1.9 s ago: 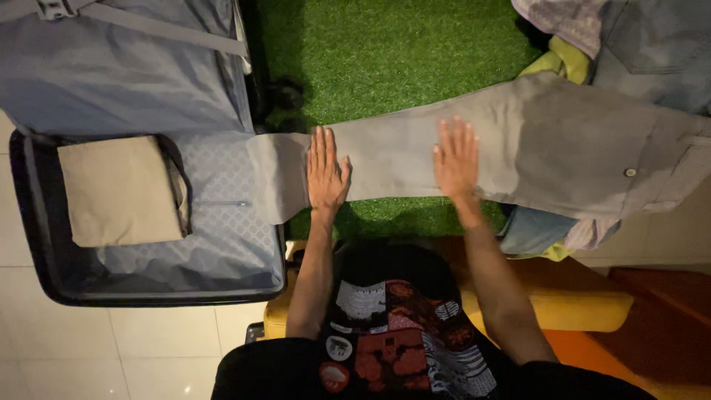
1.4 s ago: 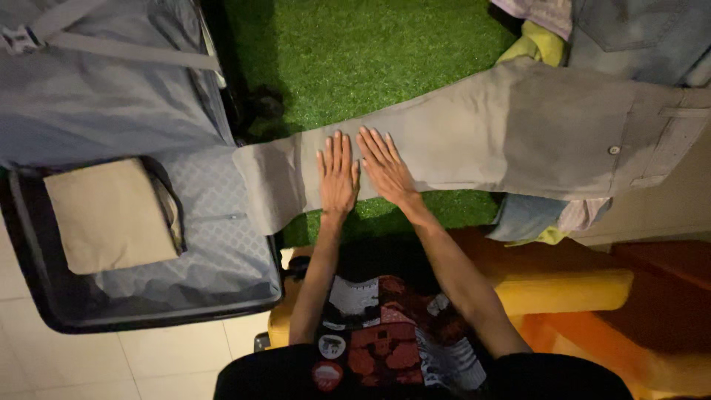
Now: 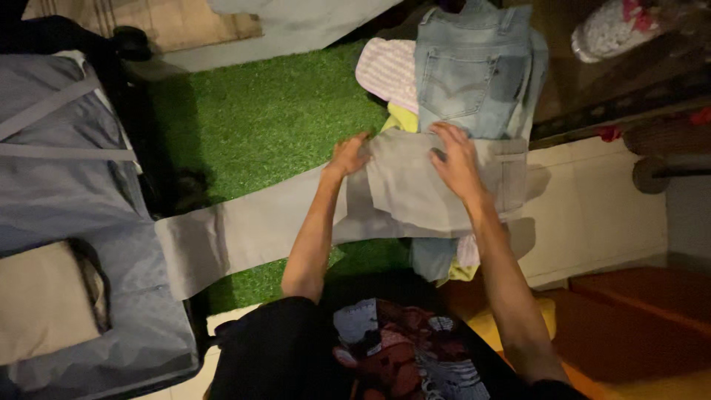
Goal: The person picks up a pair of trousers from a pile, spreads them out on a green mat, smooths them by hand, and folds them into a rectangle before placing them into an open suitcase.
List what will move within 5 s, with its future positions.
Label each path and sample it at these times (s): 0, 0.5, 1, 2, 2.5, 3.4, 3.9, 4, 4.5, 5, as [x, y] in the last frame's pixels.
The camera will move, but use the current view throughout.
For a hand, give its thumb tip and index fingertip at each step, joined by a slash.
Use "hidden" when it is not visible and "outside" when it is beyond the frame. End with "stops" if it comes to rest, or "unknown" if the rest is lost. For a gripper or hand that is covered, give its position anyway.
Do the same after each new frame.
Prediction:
light grey trousers: [372, 198] [364, 206] [361, 216] [356, 223] stops
left hand: [371, 159]/[369, 131] [360, 167]/[359, 155] [362, 184]/[365, 178] [344, 202]/[350, 187] [328, 194]/[326, 176] [309, 205]/[317, 194] [351, 214]/[343, 189] [381, 215]/[369, 188] [407, 220]/[399, 191] [407, 218]/[400, 190]
right hand: [433, 156]/[433, 131] [427, 158]/[417, 137] [438, 174]/[425, 165] [431, 201]/[405, 191] [419, 208]/[408, 193] [422, 206]/[406, 191] [425, 208]/[411, 189] [425, 208]/[411, 189] [518, 193]/[542, 175] [506, 212]/[514, 199]

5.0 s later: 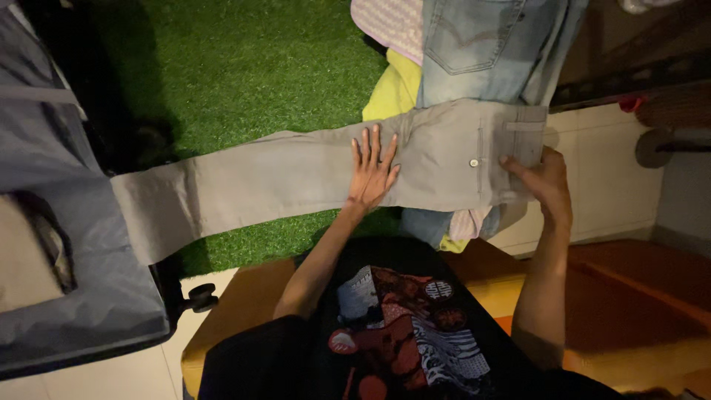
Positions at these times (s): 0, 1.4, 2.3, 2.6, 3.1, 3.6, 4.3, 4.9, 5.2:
light grey trousers: [347, 169] [305, 171] [280, 171] [277, 175] [269, 175] stops
left hand: [399, 167]/[393, 136] [391, 178]/[385, 153] [395, 181]/[391, 164] [379, 214]/[377, 203] [380, 193]/[376, 162] [332, 143]/[319, 118] [303, 145]/[292, 120] [292, 160]/[269, 138] [294, 165]/[272, 141]
right hand: [503, 162]/[513, 150] [325, 174]/[333, 156] [347, 156]/[339, 140] [371, 162]/[364, 142] [371, 134]/[366, 107] [357, 149]/[361, 119] [361, 148]/[370, 115] [358, 181]/[370, 145] [371, 173]/[376, 143]

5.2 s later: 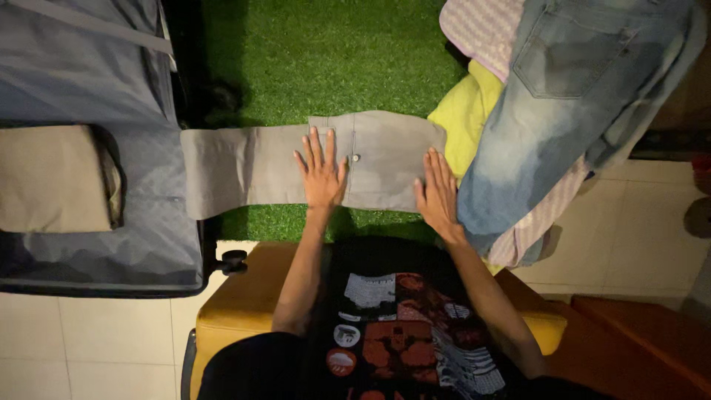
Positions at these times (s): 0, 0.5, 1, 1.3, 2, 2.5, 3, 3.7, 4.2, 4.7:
light grey trousers: [320, 163] [320, 163] [323, 164] [340, 167] [432, 174] [385, 172] [362, 174] [347, 163] [359, 159] [364, 144]
left hand: [345, 156]/[329, 128] [346, 159]/[331, 130] [343, 155]/[319, 130] [347, 164]/[333, 131] [420, 175]/[420, 150] [417, 175]/[416, 155] [345, 184]/[342, 165] [299, 153]/[314, 149] [320, 162]/[314, 173] [327, 135]/[324, 100]
right hand: [417, 180]/[430, 151] [417, 149]/[438, 119] [427, 167]/[440, 159] [445, 170]/[446, 158] [509, 183]/[514, 163] [427, 172]/[445, 165] [394, 163]/[400, 149] [338, 169]/[347, 162] [421, 173]/[424, 164] [400, 146]/[401, 115]

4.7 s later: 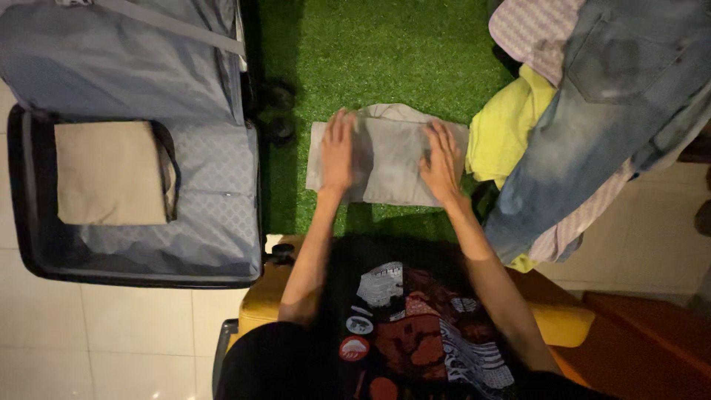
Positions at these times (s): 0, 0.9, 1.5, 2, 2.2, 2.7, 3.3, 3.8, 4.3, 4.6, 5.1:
left hand: [351, 147]/[349, 114] [390, 114]/[391, 95] [384, 143]/[386, 127] [373, 139]/[366, 134] [373, 128]/[373, 119] [373, 121]/[367, 116] [365, 123]/[364, 104] [375, 139]/[367, 109] [375, 141]/[369, 110] [350, 141]/[339, 108] [317, 169]/[304, 154]
right hand: [424, 160]/[426, 130] [411, 154]/[414, 144] [413, 146]/[412, 132] [407, 143]/[408, 136] [403, 134]/[405, 128] [406, 124]/[415, 131] [390, 140]/[398, 114] [402, 132]/[411, 106] [418, 133]/[441, 105] [386, 151]/[393, 124] [341, 158]/[336, 143]

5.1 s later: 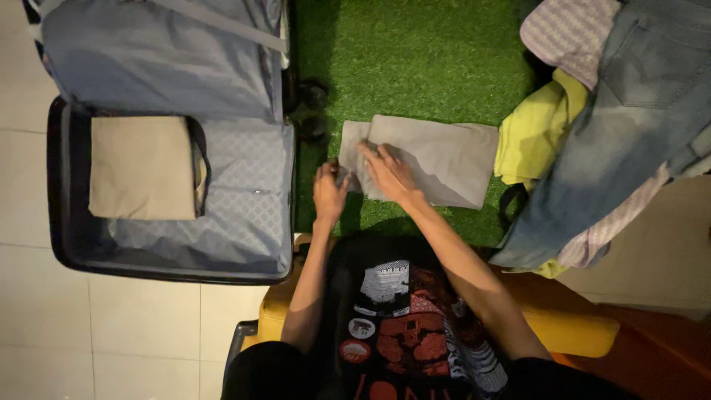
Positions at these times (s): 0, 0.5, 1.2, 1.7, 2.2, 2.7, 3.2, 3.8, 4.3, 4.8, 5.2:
light grey trousers: [420, 161] [420, 160] [433, 159] [434, 158] [427, 159] stops
left hand: [347, 177]/[335, 162] [356, 169]/[339, 158] [387, 178]/[380, 160] [386, 162]/[380, 147] [382, 167]/[352, 128] [388, 190]/[386, 169] [362, 171]/[347, 149] [379, 168]/[381, 144] [401, 179]/[393, 142] [356, 170]/[335, 157] [359, 168]/[345, 158]
right hand: [372, 167]/[367, 152] [379, 166]/[374, 144] [401, 164]/[406, 130] [405, 164]/[411, 129] [409, 164]/[414, 128] stops

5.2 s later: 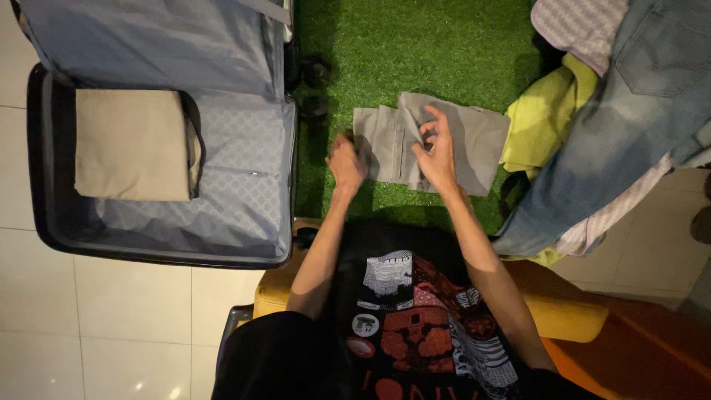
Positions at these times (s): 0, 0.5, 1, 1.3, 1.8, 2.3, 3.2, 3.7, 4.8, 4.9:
light grey trousers: [433, 144] [441, 144] [440, 143] [438, 142] [440, 143] [446, 146] [446, 146] [431, 145] [447, 146] [448, 145]
left hand: [362, 148]/[348, 137] [380, 159]/[387, 139] [397, 125]/[370, 113] [385, 113]/[372, 110] [376, 144]/[366, 125] [382, 154]/[391, 134] [404, 172]/[387, 128] [365, 138]/[351, 136] [393, 149]/[395, 129] [396, 148]/[389, 125]
right hand: [417, 147]/[427, 108] [415, 147]/[425, 107] [416, 147]/[425, 108] [414, 146]/[425, 107] [415, 147]/[426, 107] [416, 147]/[427, 107] [422, 148]/[434, 108] [426, 145]/[439, 106] [433, 143]/[447, 102] [433, 142]/[447, 102]

